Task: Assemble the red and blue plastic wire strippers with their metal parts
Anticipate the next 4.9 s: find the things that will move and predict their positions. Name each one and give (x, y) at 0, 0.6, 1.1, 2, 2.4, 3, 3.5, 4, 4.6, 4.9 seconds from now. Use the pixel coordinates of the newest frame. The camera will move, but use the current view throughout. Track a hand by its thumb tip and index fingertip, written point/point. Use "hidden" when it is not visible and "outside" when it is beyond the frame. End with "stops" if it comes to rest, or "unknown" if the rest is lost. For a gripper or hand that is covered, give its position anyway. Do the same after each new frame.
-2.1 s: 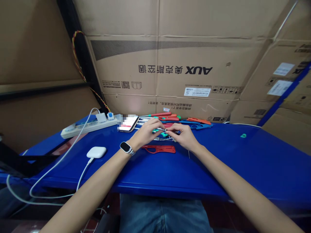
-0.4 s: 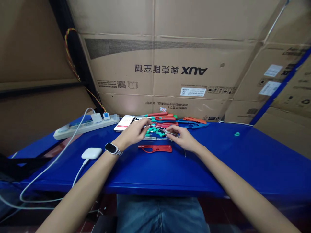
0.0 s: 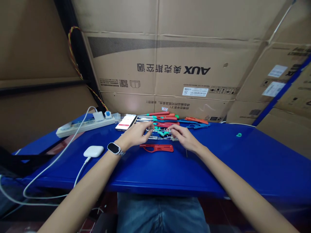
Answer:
metal tube with thin wire: (152, 130) (150, 138) (147, 139) (154, 143) (154, 145) (155, 141) (156, 139) stops
left hand: (151, 130)/(153, 131) (147, 139)/(148, 141) (146, 141)/(145, 143) (153, 153)/(153, 153) (153, 149)/(152, 150) (154, 146)/(154, 146) (153, 144)/(153, 146) (153, 143)/(153, 143) stops
right hand: (169, 131)/(167, 133) (162, 146)/(164, 146) (160, 147)/(162, 147) (159, 146)/(162, 149) (156, 148)/(163, 149) (158, 144)/(162, 146) (163, 142)/(161, 142) (163, 141)/(159, 140) (163, 141)/(159, 140) (161, 141)/(159, 141)

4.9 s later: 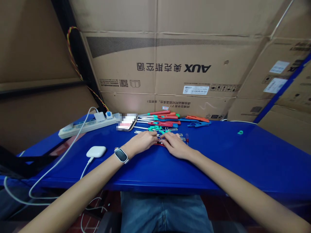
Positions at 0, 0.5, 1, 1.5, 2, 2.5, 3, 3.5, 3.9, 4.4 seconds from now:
left hand: (156, 141)/(155, 144) (157, 140)/(156, 144) (157, 141)/(156, 145) (158, 145)/(158, 142) (158, 145)/(157, 145) (157, 146)/(154, 148) (162, 137)/(162, 137) (164, 147)/(163, 138) (161, 147)/(161, 140) (162, 147)/(161, 142)

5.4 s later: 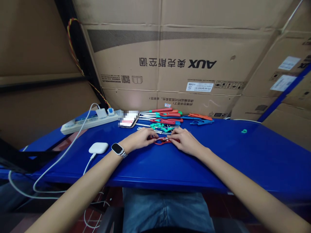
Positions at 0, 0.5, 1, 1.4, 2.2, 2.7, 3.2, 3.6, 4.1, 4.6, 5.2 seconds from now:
metal tube with thin wire: (160, 138) (158, 139) (155, 139) (151, 140) (151, 135) (151, 136) (153, 137) stops
left hand: (157, 140)/(159, 140) (156, 141)/(158, 142) (151, 140)/(156, 140) (149, 143)/(154, 139) (152, 137)/(153, 136) (153, 137)/(155, 137) (154, 137)/(157, 138) (153, 136)/(157, 138) (153, 138)/(157, 141) (153, 138)/(156, 141) (152, 138)/(158, 138)
right hand: (170, 139)/(166, 139) (162, 139)/(161, 138) (163, 139)/(163, 142) (163, 139)/(163, 141) (157, 137)/(157, 138) (157, 138)/(157, 139) (160, 139)/(157, 140) stops

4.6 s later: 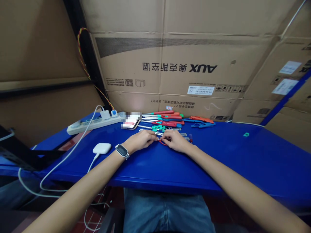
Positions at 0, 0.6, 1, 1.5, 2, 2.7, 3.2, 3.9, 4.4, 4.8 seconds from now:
left hand: (154, 139)/(158, 142) (153, 139)/(159, 140) (153, 139)/(159, 140) (153, 140)/(157, 142) (155, 141)/(156, 143) (157, 140)/(156, 144) (158, 141)/(155, 143) (164, 140)/(166, 142) stops
right hand: (163, 140)/(160, 141) (163, 140)/(160, 141) (163, 140)/(160, 142) (162, 140)/(160, 142) (163, 140)/(160, 142) (168, 138)/(163, 135) (169, 139)/(168, 141) (171, 140)/(171, 142) stops

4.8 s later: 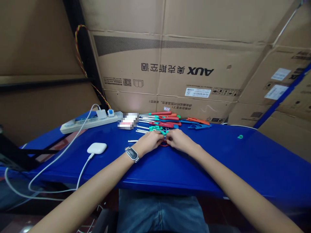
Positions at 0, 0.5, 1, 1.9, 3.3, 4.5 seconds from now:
left hand: (162, 140)/(162, 143) (159, 140)/(161, 143) (152, 144)/(155, 142) (159, 140)/(158, 141) (159, 140)/(157, 143) (157, 143)/(155, 145)
right hand: (169, 140)/(167, 143) (170, 141)/(167, 143) (169, 142)/(167, 143) (169, 141)/(167, 144) (171, 141)/(170, 145) (173, 145)/(167, 145)

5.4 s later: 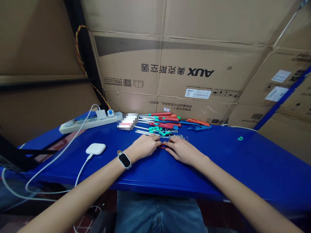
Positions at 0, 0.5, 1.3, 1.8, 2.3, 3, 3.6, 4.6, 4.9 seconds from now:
metal tube with thin wire: hidden hidden (164, 144) (165, 143) (164, 144) (154, 144) (157, 144) stops
right hand: (166, 149)/(164, 145) (166, 149)/(166, 148) (172, 144)/(169, 148) (172, 144)/(171, 146) (172, 144)/(171, 146) (167, 145)/(166, 144) (160, 145)/(161, 147) (163, 147)/(162, 148) (162, 147)/(161, 150)

